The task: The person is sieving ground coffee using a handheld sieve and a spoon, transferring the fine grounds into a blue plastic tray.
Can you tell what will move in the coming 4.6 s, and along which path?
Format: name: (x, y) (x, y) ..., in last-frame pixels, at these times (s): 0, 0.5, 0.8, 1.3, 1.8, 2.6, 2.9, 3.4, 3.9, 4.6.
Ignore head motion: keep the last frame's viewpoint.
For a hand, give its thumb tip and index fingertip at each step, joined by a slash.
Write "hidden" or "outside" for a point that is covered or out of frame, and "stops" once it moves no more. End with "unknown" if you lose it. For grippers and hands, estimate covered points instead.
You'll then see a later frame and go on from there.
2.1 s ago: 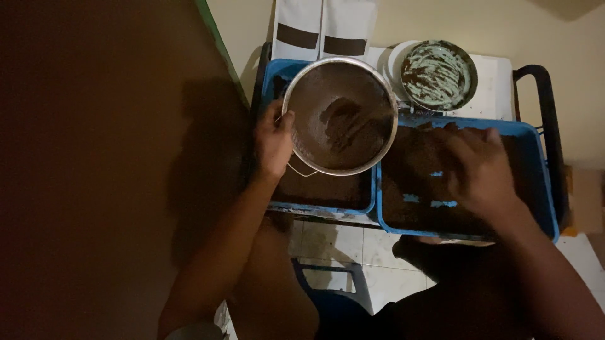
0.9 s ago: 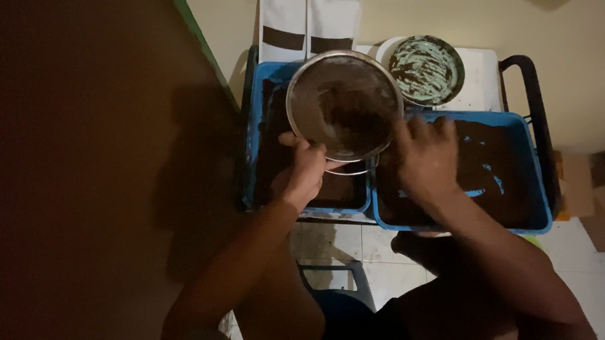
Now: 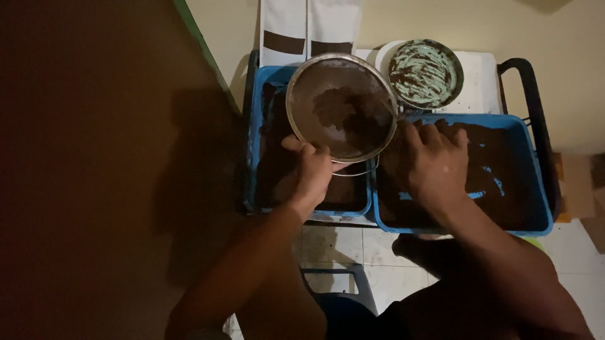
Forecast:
round metal mesh sieve: (341, 108) (341, 103) (330, 104) (329, 99) (344, 107) (318, 104) (322, 101) (326, 102) stops
large metal spoon: (388, 110) (362, 132) (390, 113) (368, 118) (389, 101) (368, 110) (453, 72) (393, 119) (415, 92) (452, 77)
left hand: (319, 144)/(309, 135) (323, 146)/(319, 144) (316, 151)/(289, 141) (316, 147)/(289, 133) (317, 151)/(299, 132) (294, 147)/(273, 132) (298, 151)/(284, 135) (298, 147)/(284, 136) (302, 148)/(283, 131) (304, 149)/(288, 134)
right hand: (413, 148)/(400, 121) (385, 162)/(372, 143) (419, 158)/(406, 126) (399, 164)/(385, 130) (404, 138)/(396, 108) (406, 137)/(390, 122) (448, 110)/(437, 99) (403, 136)/(392, 139) (431, 125)/(433, 108) (470, 113)/(467, 102)

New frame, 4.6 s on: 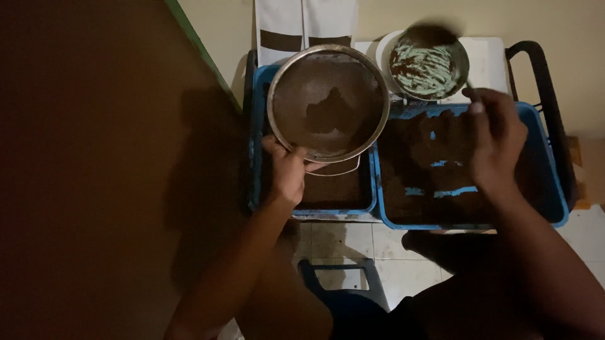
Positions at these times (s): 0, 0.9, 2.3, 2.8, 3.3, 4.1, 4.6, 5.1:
round metal mesh sieve: (328, 103) (331, 101) (333, 104) (334, 106) (331, 108) (338, 111) (343, 112) (341, 117)
large metal spoon: (456, 68) (431, 89) (414, 101) (401, 114) (395, 109) (392, 105) (365, 124) (373, 119)
right hand: (476, 106)/(472, 95) (429, 124)/(418, 118) (428, 137)/(434, 134) (435, 144)/(425, 143) (430, 141)/(412, 122) (425, 139)/(408, 120) (388, 153)/(371, 139) (390, 141)/(374, 127)

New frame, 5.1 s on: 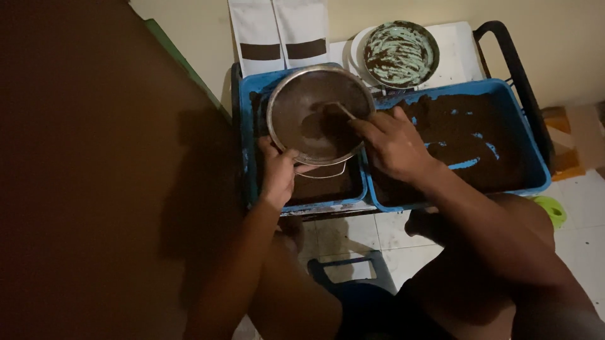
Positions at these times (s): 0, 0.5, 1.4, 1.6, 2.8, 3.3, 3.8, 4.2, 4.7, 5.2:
round metal mesh sieve: (321, 115) (322, 113) (316, 111) (316, 112) (319, 113) (323, 110) (317, 104) (317, 94) (315, 99) (315, 108)
large metal spoon: (346, 112) (336, 121) (351, 100) (341, 106) (365, 109) (362, 103) (403, 63) (407, 77) (396, 87) (420, 65)
right hand: (365, 131)/(347, 120) (359, 141)/(345, 135) (378, 123)/(362, 109) (370, 132)/(343, 117) (391, 138)/(374, 110) (387, 125)/(369, 111) (450, 89)/(441, 70) (426, 113)/(415, 104) (408, 112)/(405, 119) (420, 108)/(415, 95)

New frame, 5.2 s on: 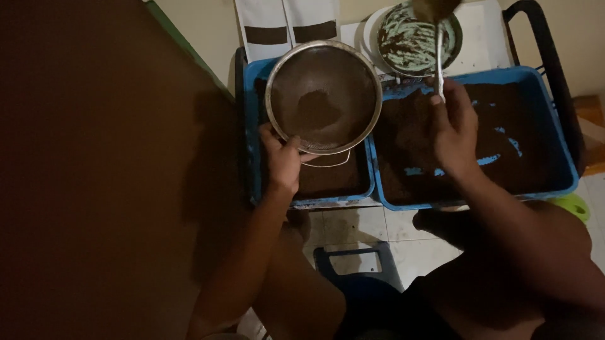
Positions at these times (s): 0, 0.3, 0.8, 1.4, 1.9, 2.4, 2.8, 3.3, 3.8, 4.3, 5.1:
round metal mesh sieve: (323, 97) (331, 100) (333, 103) (333, 107) (335, 104) (337, 105) (335, 101) (336, 100) (319, 89) (316, 94) (318, 104)
large metal spoon: (440, 52) (374, 86) (376, 74) (364, 93) (377, 92) (374, 84) (368, 106) (373, 102) (453, 66) (425, 85) (353, 116)
left hand: (296, 136)/(275, 121) (300, 138)/(281, 123) (299, 139)/(284, 125) (299, 141)/(284, 126) (299, 139)/(285, 126) (301, 141)/(287, 127) (301, 142)/(286, 126) (300, 142)/(285, 126) (290, 141)/(276, 123) stops
right hand: (437, 100)/(433, 85) (399, 117)/(398, 93) (422, 120)/(402, 75) (402, 120)/(393, 95) (410, 130)/(402, 95) (403, 118)/(401, 90) (397, 129)/(395, 107) (397, 124)/(392, 103) (454, 98)/(443, 97) (427, 109)/(423, 112) (394, 136)/(389, 129)

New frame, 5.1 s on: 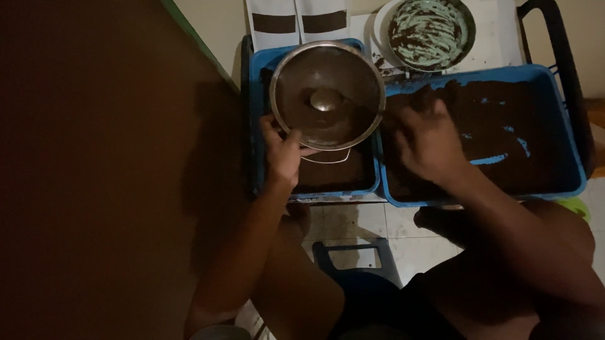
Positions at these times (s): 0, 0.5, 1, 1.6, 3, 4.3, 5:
round metal mesh sieve: (327, 95) (328, 92) (318, 85) (317, 89) (326, 83) (332, 94) (326, 91)
large metal spoon: (362, 109) (384, 74) (403, 97) (443, 50) (415, 84) (367, 84) (378, 88)
right hand: (403, 131)/(399, 123) (432, 111)/(421, 88) (418, 118)/(410, 119) (448, 94)/(443, 82) (428, 118)/(415, 109) (414, 113)/(400, 91) (411, 127)/(396, 95)

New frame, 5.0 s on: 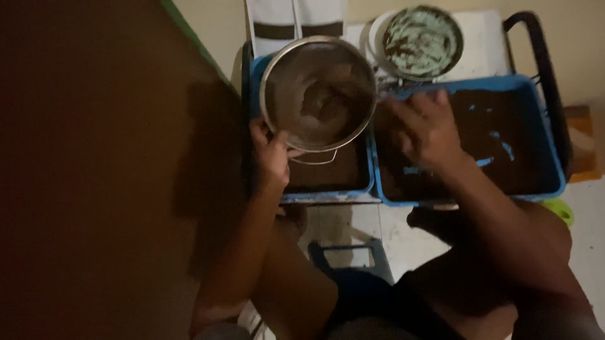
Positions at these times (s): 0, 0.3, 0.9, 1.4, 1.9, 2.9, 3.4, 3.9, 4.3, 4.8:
round metal mesh sieve: (319, 93) (315, 99) (316, 98) (316, 101) (316, 99) (318, 96) (324, 104) (322, 107) (319, 100) (316, 95)
large metal spoon: (367, 92) (370, 86) (401, 89) (406, 99) (387, 103) (376, 125) (386, 84) (354, 112) (443, 60) (384, 115)
right hand: (398, 129)/(385, 98) (417, 107)/(404, 98) (428, 117)/(415, 108) (421, 126)/(410, 117) (413, 130)/(400, 119) (390, 144)/(381, 135) (424, 129)/(417, 106) (402, 152)/(383, 120) (454, 106)/(443, 95) (399, 141)/(387, 132)

